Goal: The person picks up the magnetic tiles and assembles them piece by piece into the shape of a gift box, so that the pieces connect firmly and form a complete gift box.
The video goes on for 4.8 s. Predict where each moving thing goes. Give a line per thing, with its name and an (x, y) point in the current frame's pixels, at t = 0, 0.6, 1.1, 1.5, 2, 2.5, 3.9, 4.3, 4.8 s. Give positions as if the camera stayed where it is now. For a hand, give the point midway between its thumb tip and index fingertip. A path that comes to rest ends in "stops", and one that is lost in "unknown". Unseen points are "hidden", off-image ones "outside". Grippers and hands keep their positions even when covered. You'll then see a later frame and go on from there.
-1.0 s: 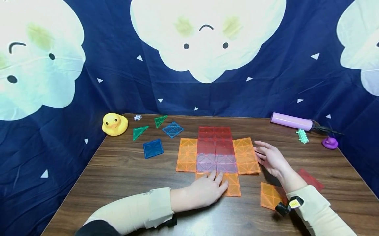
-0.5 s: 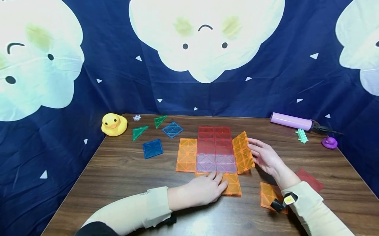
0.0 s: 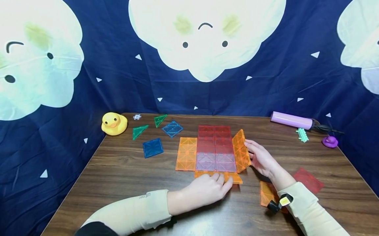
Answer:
left hand: (224, 182) (225, 169) (225, 169) (223, 171) (181, 140) (170, 143) (183, 143) (189, 145) (191, 151)
right hand: (239, 142) (236, 142) (233, 142) (233, 144) (234, 152) stops

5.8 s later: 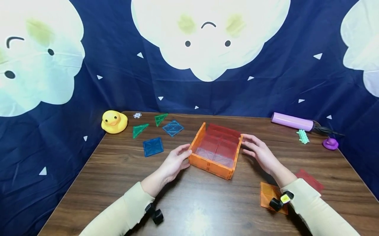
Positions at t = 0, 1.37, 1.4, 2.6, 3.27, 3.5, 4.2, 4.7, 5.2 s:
orange square magnetic tile: (273, 197) (273, 197) (273, 197) (273, 197) (273, 197) (273, 197) (273, 197) (273, 196) (268, 187)
right hand: (238, 138) (252, 147) (251, 147) (240, 146) (232, 146) (232, 147) (255, 178) (261, 197) (258, 187)

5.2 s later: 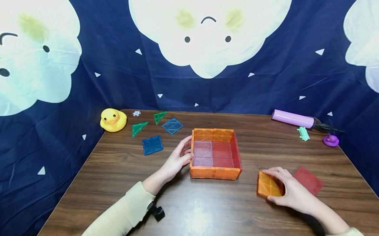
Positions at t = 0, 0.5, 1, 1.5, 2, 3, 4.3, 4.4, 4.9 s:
orange square magnetic tile: (270, 186) (238, 143) (204, 137) (201, 137) (201, 137) stops
red square magnetic tile: (309, 180) (309, 180) (309, 180) (309, 180) (309, 180) (309, 180) (283, 158) (274, 151) (235, 137)
left hand: (188, 144) (188, 144) (188, 145) (188, 145) (188, 145) (192, 136) stops
right hand: (259, 185) (229, 144) (196, 138) (194, 138) (193, 138) (272, 160) (276, 158) (267, 153) (229, 140)

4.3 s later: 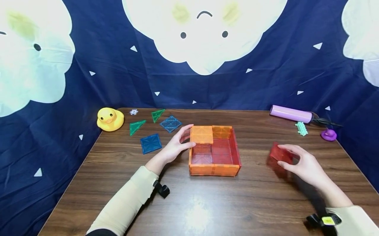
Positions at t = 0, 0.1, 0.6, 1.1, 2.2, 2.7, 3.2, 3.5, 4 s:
red square magnetic tile: (281, 155) (273, 149) (233, 135) (224, 135) (223, 135) (227, 136) stops
left hand: (189, 134) (189, 134) (189, 135) (189, 134) (187, 153) (189, 156) (188, 157) (164, 144) (146, 144)
right hand: (275, 155) (266, 150) (227, 137) (216, 137) (220, 130) (226, 132) stops

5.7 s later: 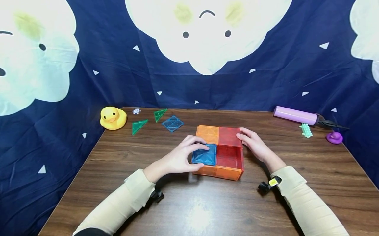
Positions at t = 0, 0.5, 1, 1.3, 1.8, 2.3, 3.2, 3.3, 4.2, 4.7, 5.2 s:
orange square magnetic tile: (208, 134) (208, 134) (208, 134) (208, 134) (208, 134) (208, 134) (208, 134) (208, 134) (208, 134) (208, 134) (216, 131)
red square magnetic tile: (230, 136) (230, 136) (230, 136) (230, 136) (230, 136) (230, 136) (230, 136) (230, 136) (230, 136) (230, 137) (233, 143)
dark blue square magnetic tile: (204, 155) (202, 152) (202, 152) (202, 152) (202, 152) (202, 152) (202, 152) (202, 152) (202, 152) (204, 154) (200, 144)
light blue square magnetic tile: (173, 124) (173, 124) (175, 122) (175, 123) (183, 119) (217, 135) (232, 158) (231, 158) (229, 156) (230, 157) (219, 158)
left hand: (202, 159) (192, 135) (170, 122) (169, 123) (179, 119) (214, 138) (230, 162) (229, 162) (207, 153) (193, 155) (184, 149)
right hand: (230, 133) (230, 133) (229, 134) (230, 134) (230, 134) (230, 134) (230, 134) (230, 133) (230, 134) (231, 134) (240, 143)

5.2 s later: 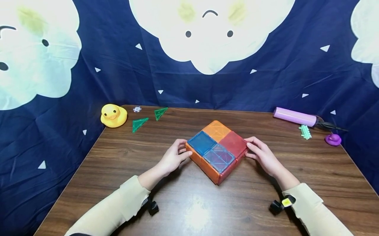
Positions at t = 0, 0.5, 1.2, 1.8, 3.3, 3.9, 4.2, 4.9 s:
orange, red and purple magnetic tile box: (217, 151) (218, 155) (217, 158) stops
orange square magnetic tile: (217, 130) (225, 137) (228, 142) stops
red square magnetic tile: (233, 143) (232, 157) (230, 164) stops
light blue square magnetic tile: (219, 157) (209, 160) (205, 162) stops
green triangular magnetic tile: (139, 124) (139, 124) (139, 124) (139, 124) (147, 119) (191, 129) (205, 144) (206, 147)
left hand: (185, 148) (186, 143) (189, 145) (168, 132) (137, 119) (179, 128) (196, 142) (198, 146)
right hand: (240, 143) (241, 163) (238, 140) (227, 136) stops

